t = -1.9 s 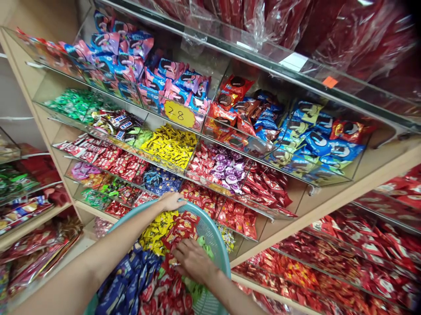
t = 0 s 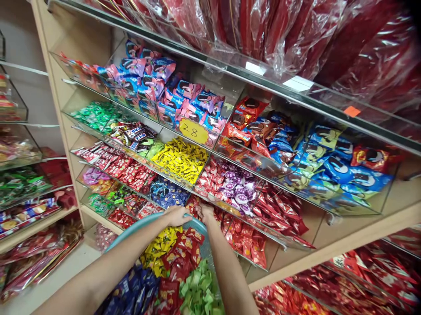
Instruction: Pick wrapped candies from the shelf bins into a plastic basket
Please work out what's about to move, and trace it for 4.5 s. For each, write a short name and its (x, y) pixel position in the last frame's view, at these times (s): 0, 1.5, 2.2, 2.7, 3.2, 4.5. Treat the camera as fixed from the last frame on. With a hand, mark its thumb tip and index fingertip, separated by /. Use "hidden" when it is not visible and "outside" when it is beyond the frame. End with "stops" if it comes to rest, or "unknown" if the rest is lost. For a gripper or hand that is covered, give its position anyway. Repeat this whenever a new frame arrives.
teal plastic basket: (158, 284) (160, 295) (160, 289) (161, 292) (161, 293) (164, 288)
red wrapped candy: hidden hidden hidden (201, 215) (199, 229) hidden
right hand: (200, 200)/(198, 203) (188, 248)/(190, 256) (196, 211)/(198, 218) (203, 207)/(202, 211) (204, 227)/(204, 230) (211, 216)/(211, 213)

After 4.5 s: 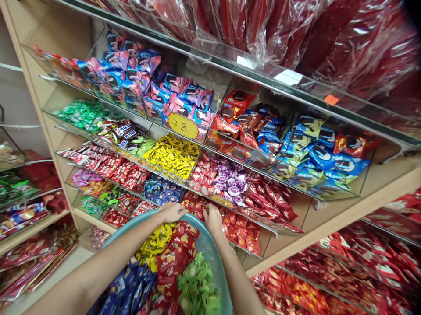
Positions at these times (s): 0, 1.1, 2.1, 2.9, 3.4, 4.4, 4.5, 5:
teal plastic basket: (160, 282) (161, 284) (159, 283) (160, 273) (157, 272) (160, 290) (157, 292) (157, 292)
red wrapped candy: hidden (202, 214) (173, 246) hidden hidden hidden hidden hidden
red wrapped candy: hidden hidden hidden hidden hidden (205, 207) (198, 217) (183, 237)
right hand: (205, 210)/(205, 208) (203, 217)/(203, 204) (172, 256)/(170, 250) (199, 205)/(201, 200) (196, 203)/(202, 199) (201, 211)/(207, 205) (197, 218)/(204, 210) (184, 248)/(181, 236)

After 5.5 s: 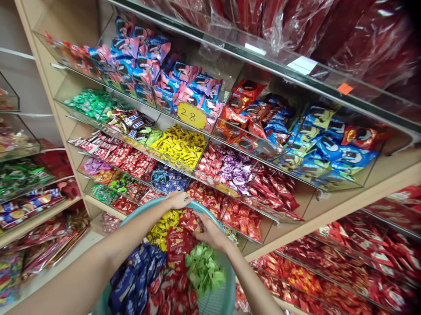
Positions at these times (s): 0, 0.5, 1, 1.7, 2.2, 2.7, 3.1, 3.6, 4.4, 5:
teal plastic basket: (166, 267) (165, 267) (165, 266) (165, 267) (167, 265) (168, 259) (169, 259) (169, 260) stops
red wrapped candy: (193, 222) (209, 231) (202, 233) (200, 231) hidden hidden hidden hidden hidden hidden
right hand: (195, 235)/(192, 213) (207, 236)/(210, 223) (202, 244)/(201, 222) (199, 243)/(201, 224) (214, 203)/(210, 200) (212, 200)/(207, 195) (211, 201)/(205, 196) (211, 201)/(206, 190) (198, 212)/(202, 206) (196, 210)/(200, 205)

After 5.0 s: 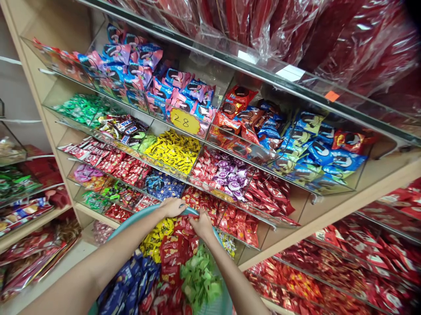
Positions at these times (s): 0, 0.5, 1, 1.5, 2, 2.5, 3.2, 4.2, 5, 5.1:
red wrapped candy: hidden hidden hidden hidden (212, 209) (185, 226) (188, 223) hidden hidden hidden
right hand: (191, 217)/(196, 212) (201, 211)/(204, 207) (210, 209)/(211, 206) (211, 209)/(211, 207) (211, 208)/(212, 206) (184, 227)/(185, 225) (190, 222)/(190, 220) (205, 219)/(206, 216) (207, 211)/(206, 204) (204, 211)/(204, 204)

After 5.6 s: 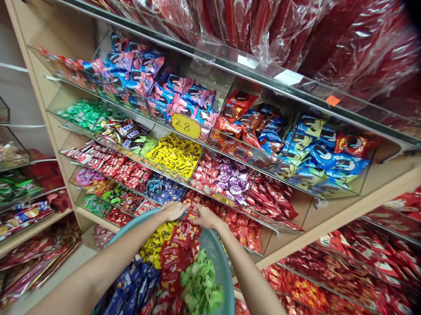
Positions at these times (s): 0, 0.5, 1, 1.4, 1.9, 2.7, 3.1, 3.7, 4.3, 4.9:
red wrapped candy: hidden hidden hidden hidden hidden hidden (212, 212) (207, 241) (204, 237) (201, 234)
right hand: (192, 222)/(192, 214) (187, 221)/(189, 220) (193, 213)/(194, 215) (210, 211)/(209, 207) (196, 211)/(204, 209) (206, 213)/(208, 209) (212, 212)/(210, 211) (213, 240)/(209, 238) (210, 233)/(206, 227) (205, 228)/(202, 230)

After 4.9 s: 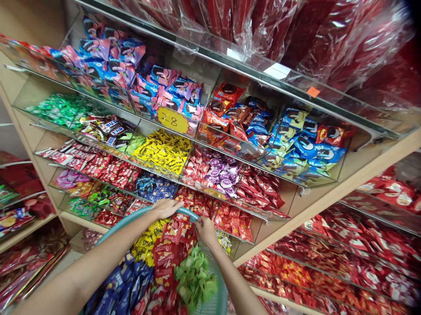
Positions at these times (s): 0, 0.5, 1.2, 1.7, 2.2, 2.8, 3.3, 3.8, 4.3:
red wrapped candy: hidden hidden hidden hidden (203, 227) (193, 228) hidden hidden hidden
right hand: (198, 223)/(195, 225) (201, 225)/(198, 230) (194, 209)/(201, 205) (194, 211)/(202, 205) (206, 235)/(203, 224) (198, 237)/(191, 223) (197, 205)/(197, 204) (193, 201)/(192, 204) (209, 207)/(209, 211)

